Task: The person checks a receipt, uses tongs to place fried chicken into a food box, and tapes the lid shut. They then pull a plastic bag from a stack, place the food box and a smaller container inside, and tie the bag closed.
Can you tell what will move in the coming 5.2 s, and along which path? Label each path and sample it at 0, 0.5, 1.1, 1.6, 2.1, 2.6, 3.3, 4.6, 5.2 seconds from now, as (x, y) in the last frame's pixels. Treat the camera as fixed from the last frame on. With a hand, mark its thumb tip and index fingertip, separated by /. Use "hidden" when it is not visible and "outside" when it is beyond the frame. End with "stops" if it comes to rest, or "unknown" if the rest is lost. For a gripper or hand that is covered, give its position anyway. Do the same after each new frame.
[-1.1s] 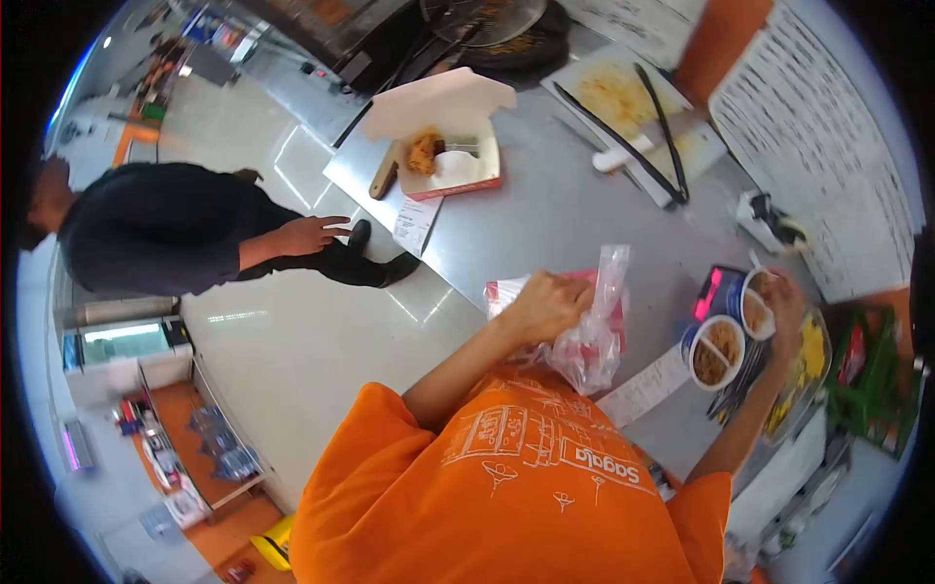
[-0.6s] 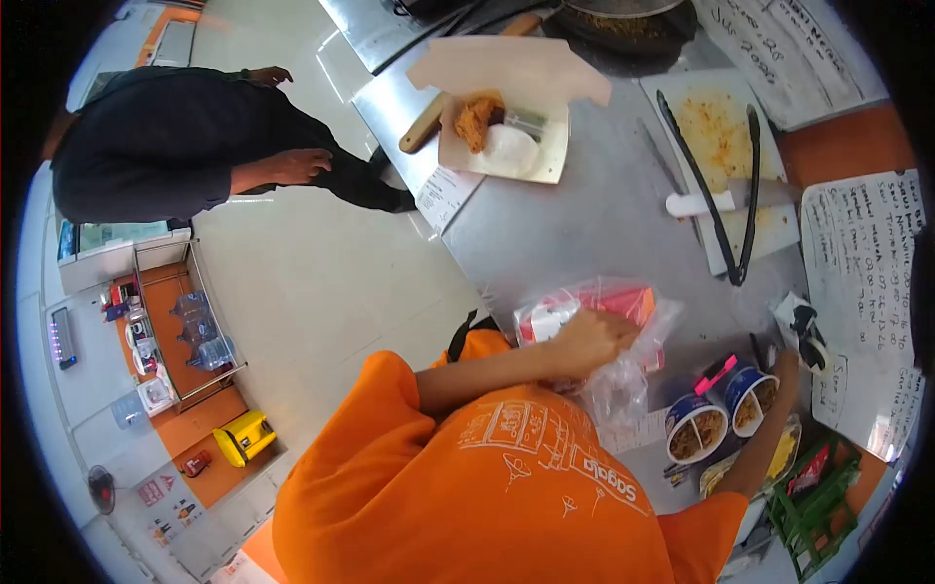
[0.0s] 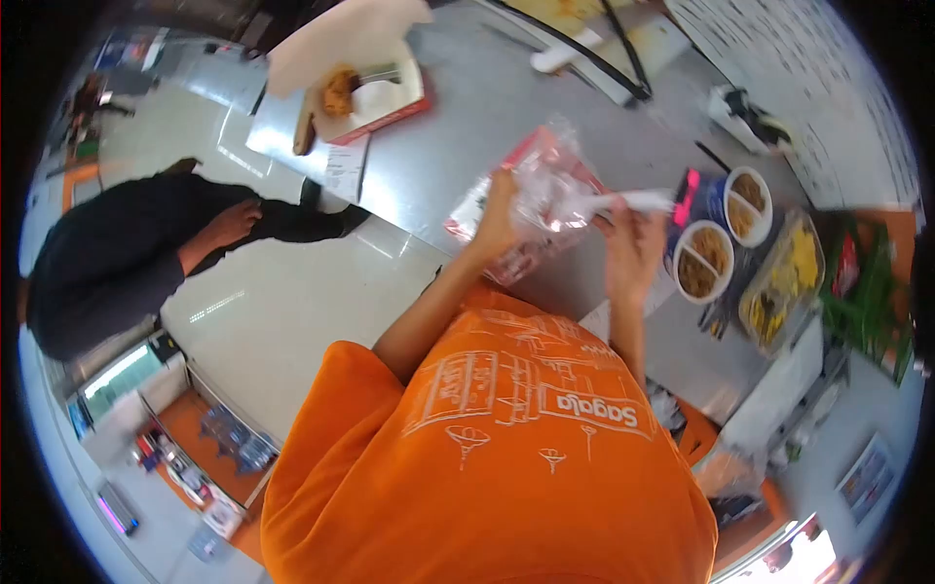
white plastic fork: (631, 201) (622, 198) (661, 156) stops
left hand: (551, 225)/(541, 182) (563, 207)/(562, 170) (531, 194)/(527, 170) (530, 229)/(546, 212) (526, 227)/(537, 200) (518, 200)/(512, 201) (519, 200)/(515, 205) (534, 213)/(534, 193) (528, 207)/(532, 183)
right hand: (623, 205)/(631, 192) (638, 213)/(641, 203) (599, 221)/(600, 201) (578, 200)/(567, 183) (562, 220)/(561, 200) (541, 220)/(541, 207) (547, 210)/(553, 206) (556, 228)/(563, 215) (548, 225)/(550, 205)

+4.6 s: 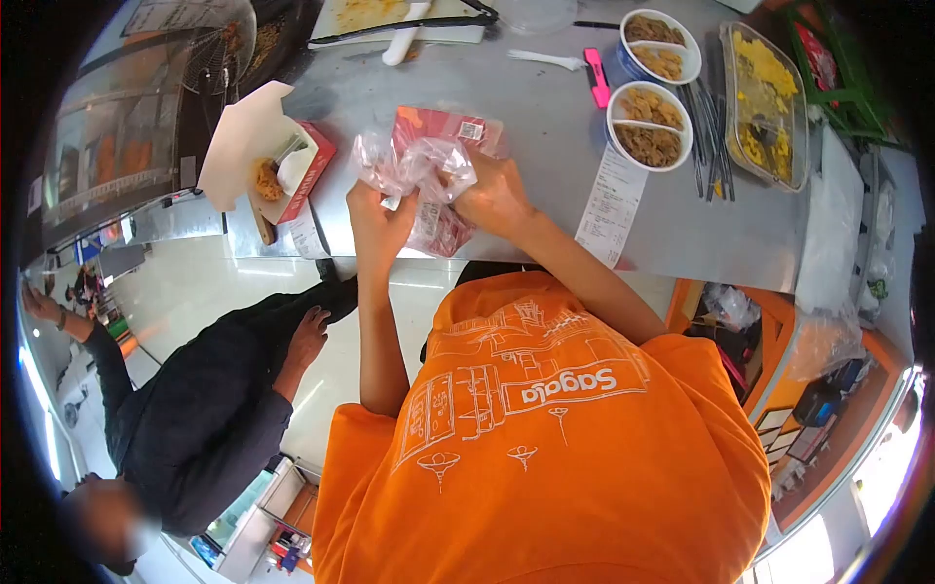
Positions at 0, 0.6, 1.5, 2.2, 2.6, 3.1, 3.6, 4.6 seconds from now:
strip of clear tape: hidden hidden hidden outside outside (554, 154) (556, 206) (564, 173)
left hand: (412, 183)/(401, 167) (419, 181)/(405, 160) outside outside outside (563, 153)/(555, 148) (549, 199)/(552, 201) (569, 169)/(566, 172)
right hand: (447, 182)/(443, 168) (437, 185)/(434, 167) outside outside/(478, 0) (543, 22)/(542, 27) (672, 213)/(678, 223) (652, 243)/(662, 248) (659, 213)/(667, 219)

